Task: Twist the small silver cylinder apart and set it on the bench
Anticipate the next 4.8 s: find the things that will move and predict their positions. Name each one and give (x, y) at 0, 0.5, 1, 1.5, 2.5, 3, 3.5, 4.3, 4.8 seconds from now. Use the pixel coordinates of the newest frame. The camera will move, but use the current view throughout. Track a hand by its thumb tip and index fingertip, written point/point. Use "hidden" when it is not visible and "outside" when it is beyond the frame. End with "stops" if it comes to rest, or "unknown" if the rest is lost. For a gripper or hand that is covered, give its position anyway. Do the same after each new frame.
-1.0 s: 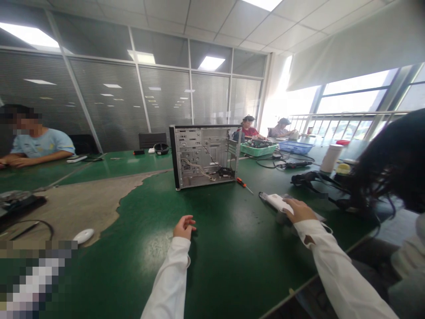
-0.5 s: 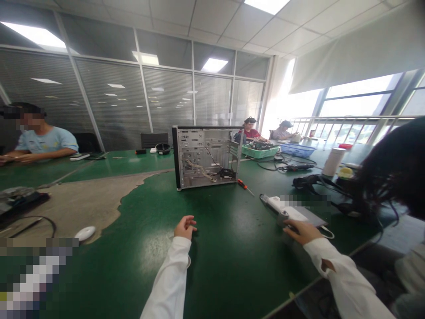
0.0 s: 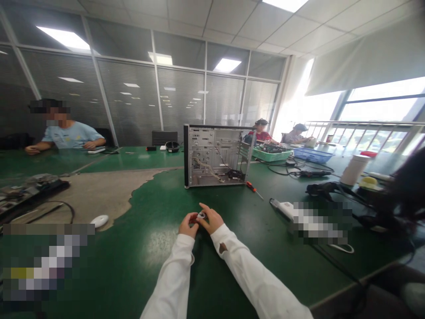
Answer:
left hand: (197, 224)/(198, 215) (202, 228)/(201, 217) (203, 226)/(197, 212) (201, 216)/(192, 213) (203, 215)/(208, 220) (202, 215)/(202, 217) (203, 215)/(202, 214) (202, 220)/(208, 212) (206, 216)/(209, 215)
right hand: (200, 221)/(201, 205) (209, 231)/(208, 207) (211, 232)/(207, 209) (209, 230)/(208, 210) (210, 227)/(208, 212) (211, 218)/(210, 211) (211, 219)/(209, 214) (208, 236)/(208, 211) (210, 230)/(212, 207)

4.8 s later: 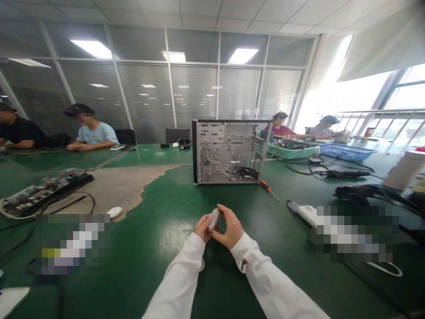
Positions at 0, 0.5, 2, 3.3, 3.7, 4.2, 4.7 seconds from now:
small silver cylinder: (214, 220) (211, 218) (212, 227) (209, 224) (208, 224) (239, 241) (318, 234)
left hand: (211, 215)/(215, 215) (208, 216)/(214, 217) (217, 235)/(214, 222) (209, 235)/(208, 220) (209, 235)/(208, 220) (213, 242)/(213, 224) (213, 235)/(213, 223)
right hand: (214, 230)/(217, 207) (215, 232)/(216, 206) (218, 224)/(214, 222) (228, 232)/(222, 223) (224, 229)/(218, 220) (237, 248)/(235, 229) (337, 250)/(354, 241)

